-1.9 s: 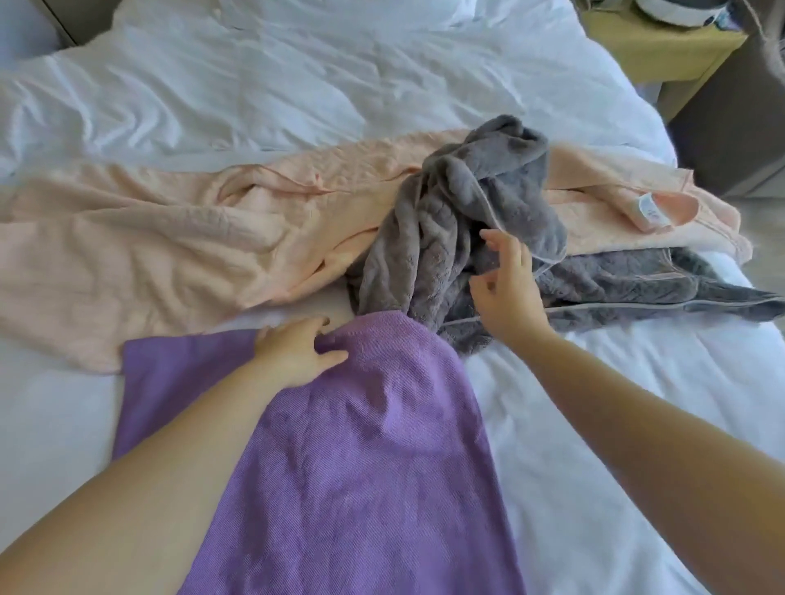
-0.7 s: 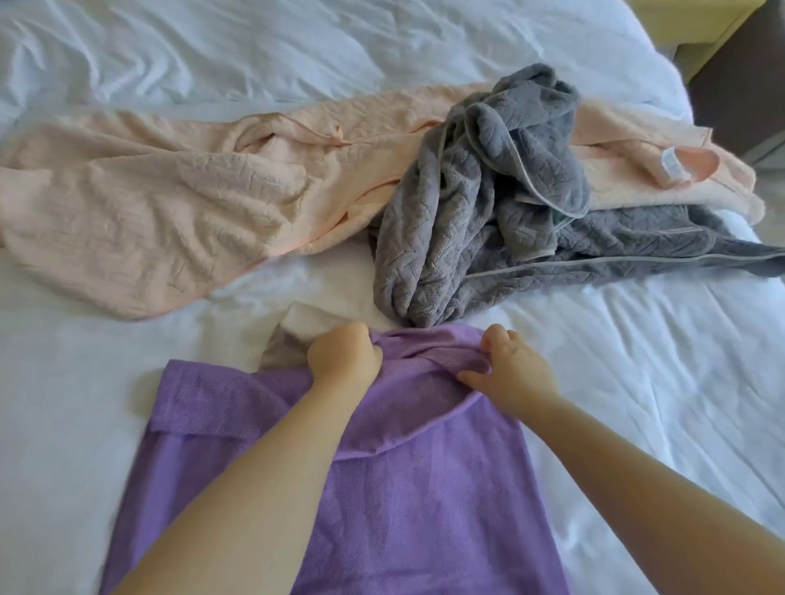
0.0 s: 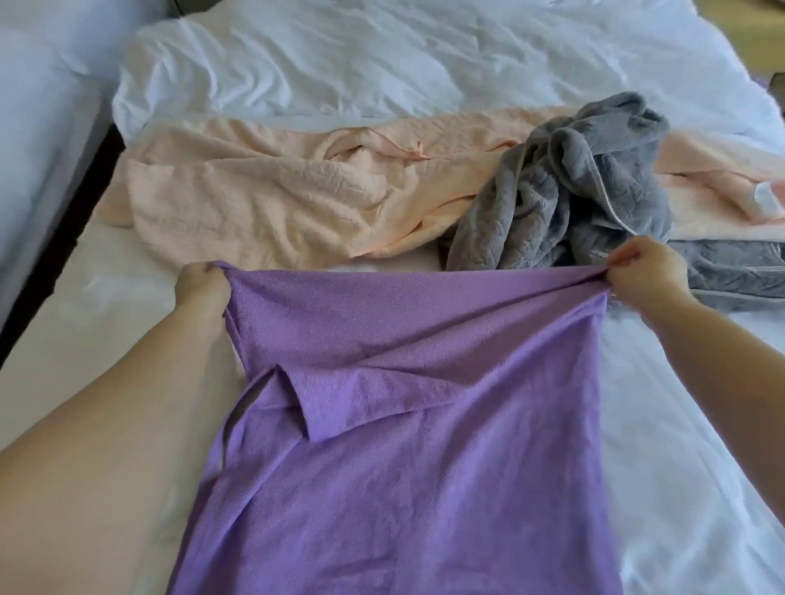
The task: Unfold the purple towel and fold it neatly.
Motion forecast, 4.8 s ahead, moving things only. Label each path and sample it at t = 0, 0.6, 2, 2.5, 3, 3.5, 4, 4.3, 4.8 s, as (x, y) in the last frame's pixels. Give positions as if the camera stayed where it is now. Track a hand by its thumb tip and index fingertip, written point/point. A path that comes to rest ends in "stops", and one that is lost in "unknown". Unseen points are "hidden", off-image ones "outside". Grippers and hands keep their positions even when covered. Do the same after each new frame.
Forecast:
purple towel: (411, 436) (410, 442) (411, 460) (411, 443) (410, 439) (404, 415) (413, 403) (412, 410) (404, 454)
left hand: (215, 278)/(238, 269) (286, 293)/(264, 279) (325, 428)/(323, 420) (273, 264)/(278, 288) (286, 293)/(289, 285) (236, 230)/(236, 229) (253, 225)/(242, 209) (271, 252)/(266, 243) (386, 388)/(390, 352)
right hand: (618, 271)/(605, 260) (536, 294)/(540, 279) (552, 348)/(541, 310) (554, 288)/(556, 281) (566, 304)/(566, 294) (607, 264)/(608, 261) (582, 235)/(586, 233) (562, 262)/(567, 259) (433, 390)/(441, 351)

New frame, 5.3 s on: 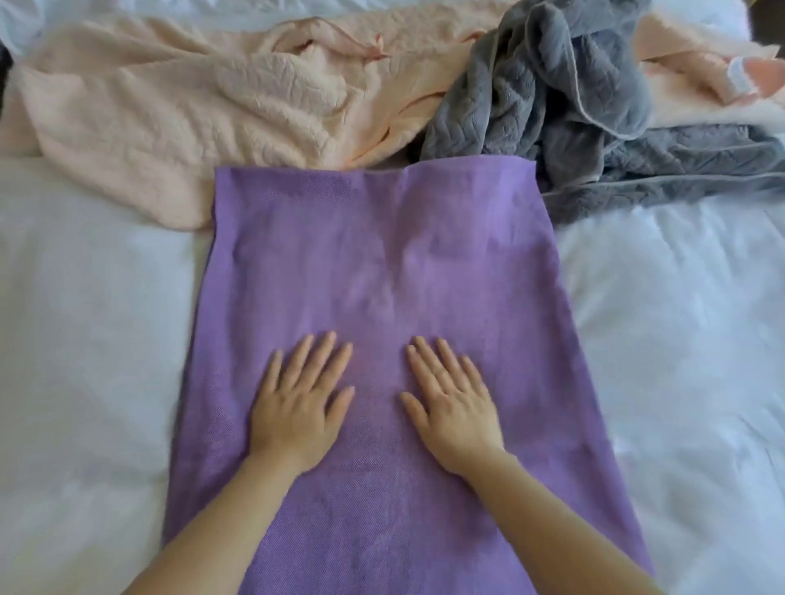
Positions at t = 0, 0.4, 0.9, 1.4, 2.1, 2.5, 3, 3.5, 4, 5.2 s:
purple towel: (392, 393) (392, 393) (392, 393) (392, 393) (400, 433) (404, 470) (410, 575) (424, 568) (397, 373) (394, 321)
left hand: (347, 387)/(342, 347) (377, 505)/(376, 451) outside outside outside outside outside outside (129, 265)/(121, 254) (310, 224)/(290, 190)
right hand: (405, 392)/(413, 345) (414, 487)/(425, 434) outside outside outside outside outside outside (674, 274)/(674, 268) (499, 223)/(519, 192)

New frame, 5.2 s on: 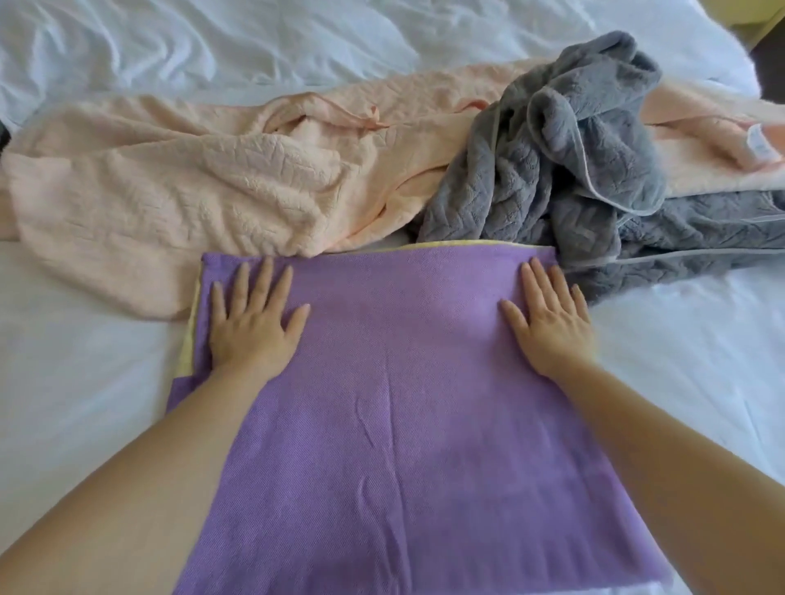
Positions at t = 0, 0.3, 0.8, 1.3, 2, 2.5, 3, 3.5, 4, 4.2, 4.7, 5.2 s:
purple towel: (399, 417) (399, 417) (395, 416) (390, 425) outside outside outside outside outside stops
left hand: (302, 305)/(282, 268) (269, 461)/(235, 419) (180, 576)/(158, 580) (116, 593)/outside outside outside outside outside (190, 570)/(154, 543) outside/(351, 550) outside/(238, 576) outside
right hand: (507, 301)/(528, 265) (515, 449)/(522, 395) (614, 532)/(638, 528) (624, 538)/(635, 580) outside outside outside (602, 543)/(635, 514) (599, 504)/(605, 466) outside/(439, 529) outside/(553, 540) outside

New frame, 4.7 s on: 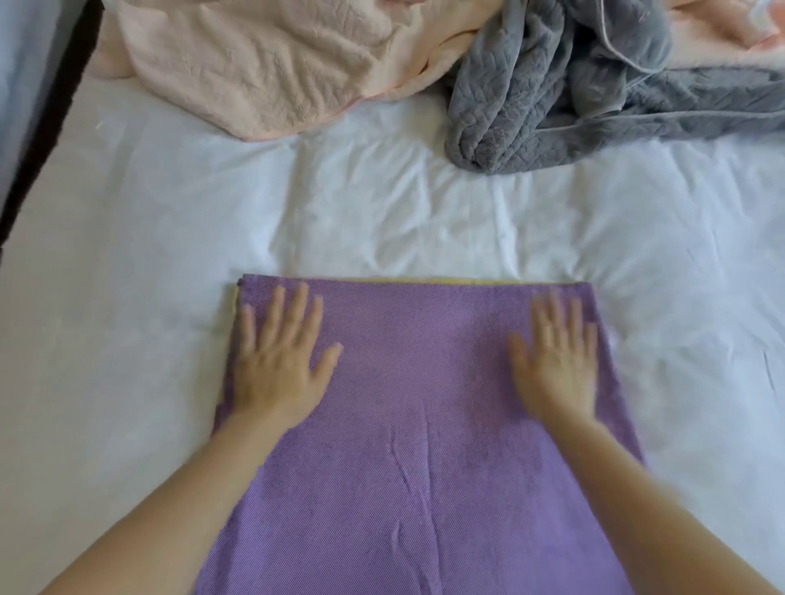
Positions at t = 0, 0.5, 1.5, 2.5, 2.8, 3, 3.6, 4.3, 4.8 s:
purple towel: (423, 436) (423, 436) (419, 447) (527, 458) (530, 459) (541, 474) (526, 484) (520, 432) (520, 443)
left hand: (333, 342)/(310, 295) (319, 423)/(297, 375) outside outside/(491, 551) outside/(496, 566) outside/(504, 590) (447, 362)/(429, 321) (459, 277)/(449, 286) (476, 288)/(459, 273)
right hand: (517, 331)/(540, 298) (566, 424)/(592, 386) (636, 592)/(664, 542) outside/(645, 586) outside/(636, 572) outside (544, 410)/(573, 357) (560, 305)/(566, 316) (598, 305)/(630, 289)

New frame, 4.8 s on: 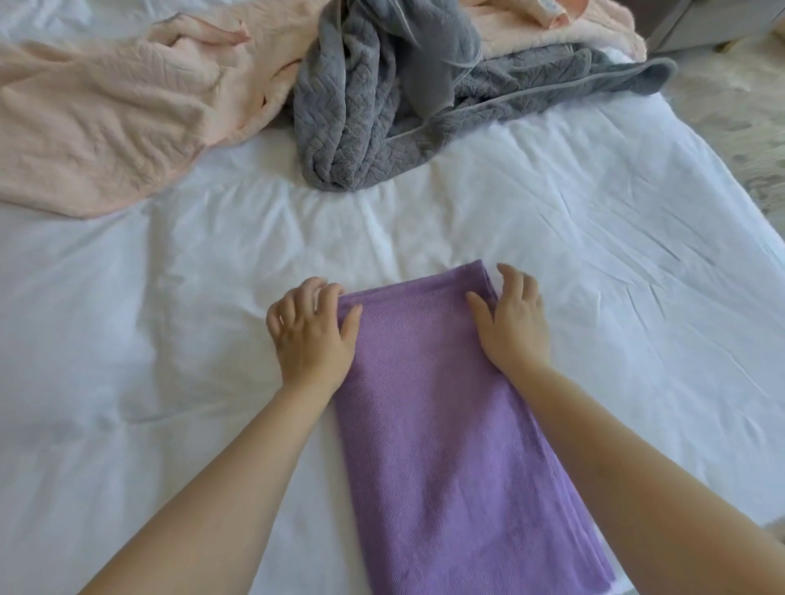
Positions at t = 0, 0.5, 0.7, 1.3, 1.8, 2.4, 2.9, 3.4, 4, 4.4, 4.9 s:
purple towel: (451, 436) (451, 436) (451, 436) (467, 491) (469, 492) (663, 304) (649, 266) (711, 293) (736, 295) (736, 295) (682, 275)
left hand: (356, 308)/(338, 298) (413, 422)/(396, 368) (412, 491)/(392, 441) outside/(358, 577) (382, 413)/(357, 406) (596, 201)/(579, 187) (602, 258)/(568, 256) (695, 363)/(637, 330) (693, 355)/(654, 317) (647, 271)/(622, 238) (584, 175)/(575, 187)
right hand: (473, 292)/(500, 269) (475, 441)/(482, 380) (527, 484)/(539, 425) (578, 587)/(597, 510) (511, 419)/(528, 417) (738, 252)/(776, 260) (725, 268)/(726, 258) outside (733, 329)/(735, 286) (684, 242)/(680, 205) (664, 161)/(663, 166)

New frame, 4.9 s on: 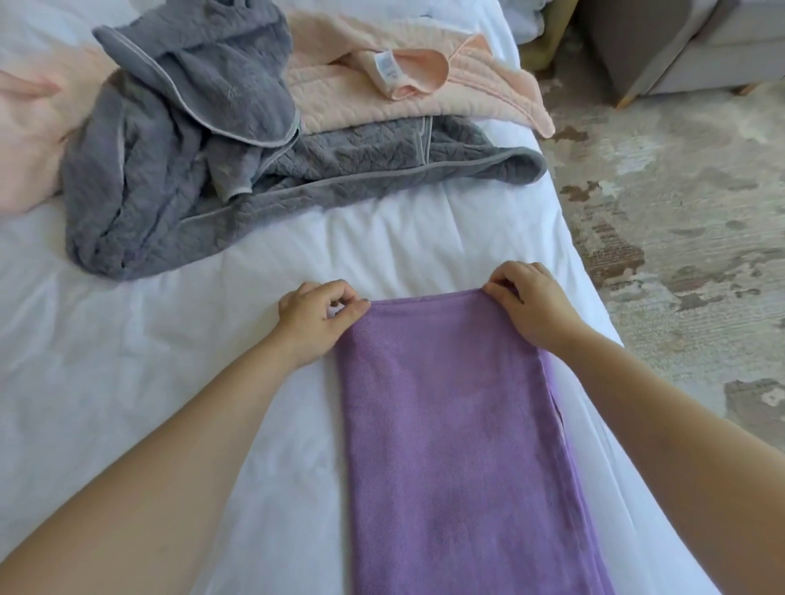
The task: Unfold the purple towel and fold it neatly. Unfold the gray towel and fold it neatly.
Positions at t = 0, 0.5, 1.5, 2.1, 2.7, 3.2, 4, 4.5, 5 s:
purple towel: (460, 448) (469, 377) (469, 377) (469, 377) (469, 377) (469, 377) (469, 377) (469, 377) hidden
gray towel: (221, 153) (221, 153) (221, 153) (169, 173) outside hidden hidden hidden hidden
left hand: (368, 299)/(356, 312) (389, 327)/(397, 306) (80, 352)/(36, 308) (78, 348)/(35, 304) outside unknown
right hand: (488, 284)/(491, 288) (451, 300)/(450, 271) (209, 248)/(226, 219) (184, 309)/(187, 318) unknown

